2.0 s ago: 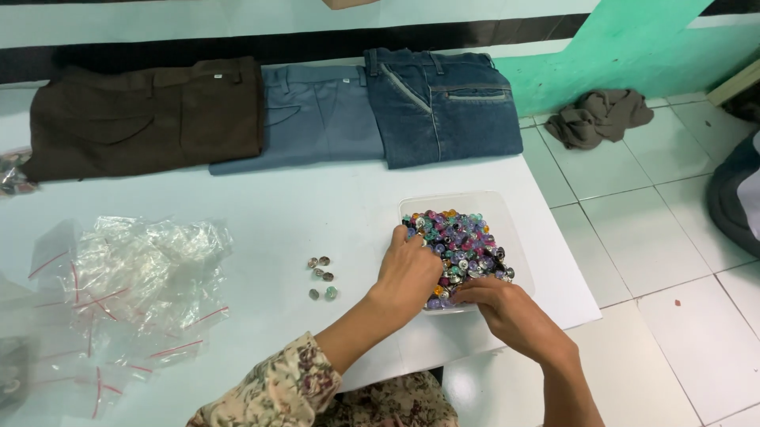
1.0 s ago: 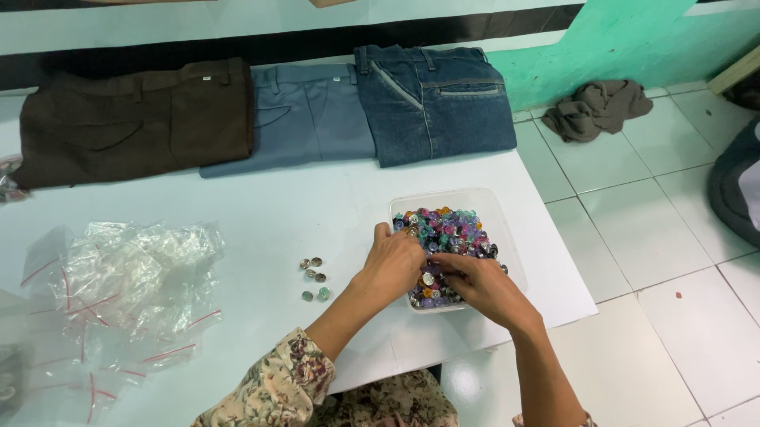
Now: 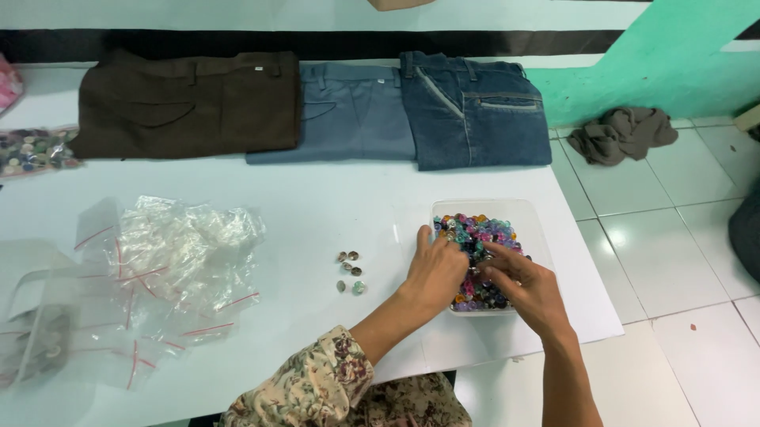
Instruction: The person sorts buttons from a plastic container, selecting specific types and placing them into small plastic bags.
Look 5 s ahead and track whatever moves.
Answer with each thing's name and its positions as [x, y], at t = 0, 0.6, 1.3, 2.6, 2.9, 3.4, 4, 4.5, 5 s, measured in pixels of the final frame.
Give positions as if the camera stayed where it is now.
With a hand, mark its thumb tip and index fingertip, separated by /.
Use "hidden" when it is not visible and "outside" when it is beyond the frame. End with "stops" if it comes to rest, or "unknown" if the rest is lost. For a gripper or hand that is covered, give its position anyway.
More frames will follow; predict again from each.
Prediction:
small silver button: hidden [399, 295] [357, 303] stops
left hand: [456, 270]/[455, 270] [359, 304]/[350, 304] [339, 304]/[340, 300] [457, 257]/[453, 269] [461, 257]/[459, 261] [436, 329]/[431, 322] [336, 326]/[329, 323] [253, 327]/[252, 321] [184, 366]/[182, 358]
right hand: [487, 274]/[483, 243] [402, 300]/[394, 286] [359, 308]/[353, 290] [478, 278]/[471, 272] [480, 278]/[471, 272] [465, 303]/[465, 295] [362, 325]/[359, 311] [303, 304]/[294, 295] [214, 335]/[217, 327]

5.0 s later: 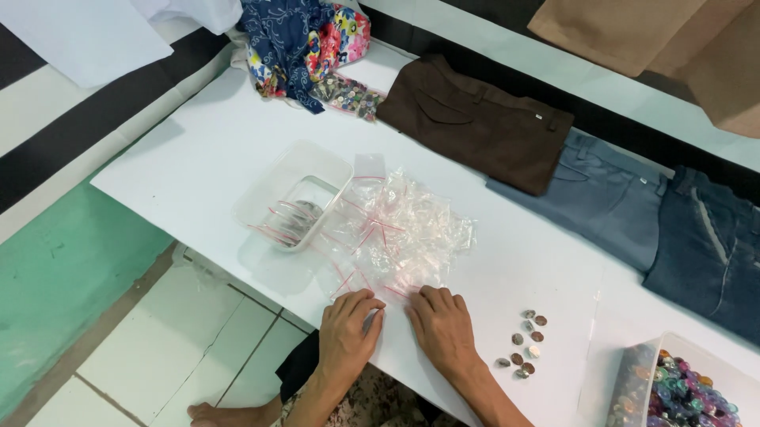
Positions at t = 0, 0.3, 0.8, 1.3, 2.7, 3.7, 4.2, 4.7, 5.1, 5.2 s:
small clear zip bag with red seal: [398, 292] [399, 296] [523, 292] [531, 282] [523, 288] [526, 295] [521, 252] [527, 294] stops
small silver button: [528, 314] [528, 314] [528, 314] hidden hidden [526, 297] hidden hidden hidden hidden
small silver button: [540, 320] [540, 320] [540, 320] hidden hidden [557, 312] hidden hidden hidden hidden
small silver button: [527, 326] [527, 326] [527, 326] [527, 326] [527, 326] [527, 326] [527, 326] [563, 305] hidden hidden
small silver button: [537, 336] [537, 336] [537, 336] [537, 336] [537, 336] [537, 336] [533, 334] [563, 311] [553, 310] [553, 310]
left hand: [379, 313]/[381, 306] [382, 315]/[383, 302] [522, 293]/[515, 290] [536, 279]/[529, 276] [538, 311]/[543, 275] [537, 318]/[546, 282] [535, 267]/[535, 232] [537, 316]/[552, 277] stops
right hand: [410, 305]/[412, 300] [430, 315]/[429, 310] [553, 305]/[551, 293] [537, 296]/[547, 284] [535, 311]/[533, 310] [564, 312]/[560, 298] [539, 331]/[541, 313] [567, 310]/[569, 300] [560, 311]/[562, 296] [561, 311]/[563, 297]

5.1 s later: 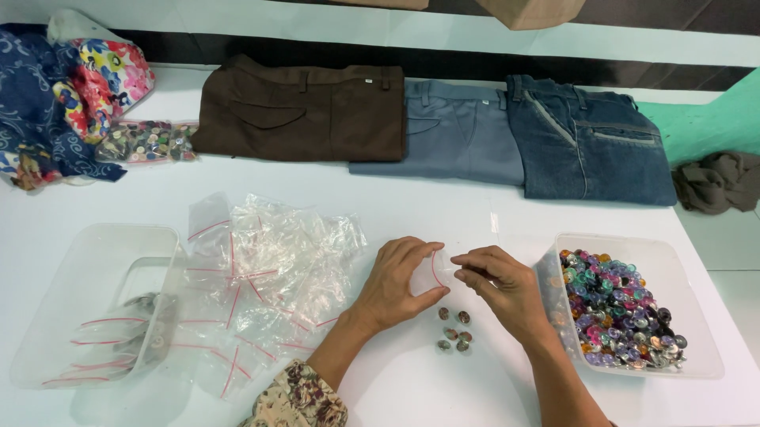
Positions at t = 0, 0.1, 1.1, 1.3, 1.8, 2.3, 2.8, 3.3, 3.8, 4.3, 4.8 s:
small clear zip bag with red seal: [427, 273] [427, 273] [410, 249] [427, 269] [430, 275] [405, 246] [405, 249] [433, 274] [431, 275] [427, 267] [427, 268]
small silver button: [443, 313] [443, 313] [443, 307] [462, 265] hidden hidden hidden hidden hidden hidden hidden
small silver button: [463, 317] [463, 317] [465, 281] [465, 273] [458, 277] hidden hidden hidden hidden hidden hidden
small silver button: [450, 333] [450, 333] [450, 333] [450, 333] [450, 333] [450, 333] [455, 303] [461, 269] hidden hidden hidden
small silver button: [464, 336] [464, 336] [464, 336] [464, 336] [464, 336] [460, 336] [462, 307] [464, 276] [458, 270] hidden hidden
small silver button: [443, 344] [443, 344] [443, 344] [443, 344] [443, 344] [443, 344] [443, 344] [443, 344] [443, 344] [443, 344] [444, 308]
small silver button: [462, 345] [462, 345] [462, 345] [462, 345] [462, 345] [462, 345] [462, 345] [462, 345] [462, 345] [462, 345] [457, 311]
left hand: [445, 291]/[441, 244] [445, 291]/[442, 245] [427, 262]/[417, 223] [443, 284]/[438, 239] [447, 292]/[446, 247] [427, 259]/[411, 218] [426, 261]/[412, 221] [450, 291]/[447, 247] [449, 291]/[445, 247] [442, 282]/[436, 242] [442, 283]/[436, 243]
right hand: [461, 273]/[456, 258] [462, 274]/[457, 259] [446, 310]/[434, 307] [463, 277]/[460, 262] [460, 278]/[455, 260] [456, 333]/[452, 315] [452, 328]/[445, 324] [464, 277]/[461, 264] [464, 276]/[459, 260] [454, 331]/[455, 311] [442, 339]/[432, 333]

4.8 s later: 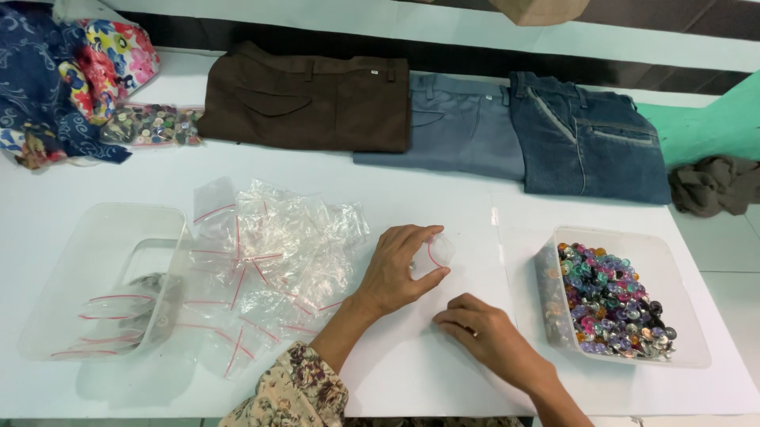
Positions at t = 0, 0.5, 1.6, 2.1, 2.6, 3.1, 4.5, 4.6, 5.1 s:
small clear zip bag with red seal: [431, 255] [429, 257] [438, 246] [446, 240] [446, 238] [454, 243] [436, 245] [436, 245] [436, 251]
small silver button: [446, 293] [449, 254] hidden hidden hidden hidden hidden hidden hidden
small silver button: [458, 294] [454, 260] hidden hidden hidden hidden hidden hidden hidden
left hand: [445, 271]/[441, 231] [448, 273]/[441, 229] [441, 265]/[439, 236] [438, 259]/[435, 248] [448, 262]/[444, 254] [448, 268]/[444, 259] [439, 253]/[436, 259] [438, 253]/[436, 257] [437, 252]/[432, 245]
right hand: [443, 325]/[433, 320] [459, 258]/[451, 249] [443, 250]/[443, 245] [447, 250]/[447, 239] [446, 249]/[443, 243] [446, 249]/[447, 255] [454, 243]/[445, 246] [449, 245]/[441, 242] [446, 249]/[441, 248]

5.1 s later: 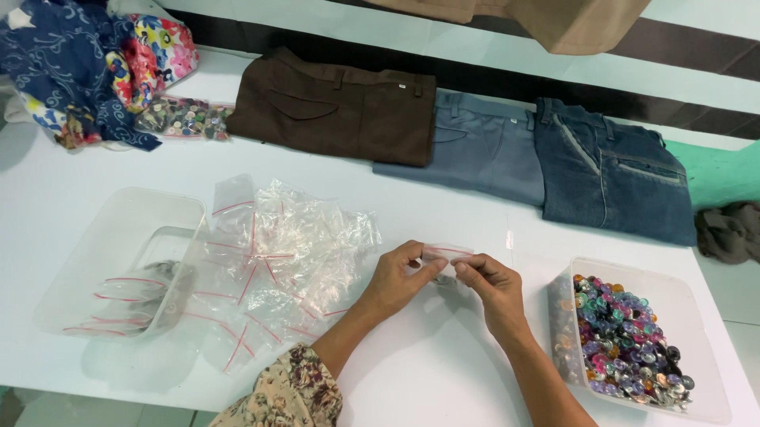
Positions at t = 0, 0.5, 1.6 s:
small clear zip bag with red seal: [445, 264] [438, 276] [103, 248]
left hand: [446, 265]/[441, 258] [443, 261]/[444, 261] [132, 286]/[146, 268]
right hand: [456, 264]/[451, 262] [463, 266]/[458, 264] [127, 220]/[124, 221]

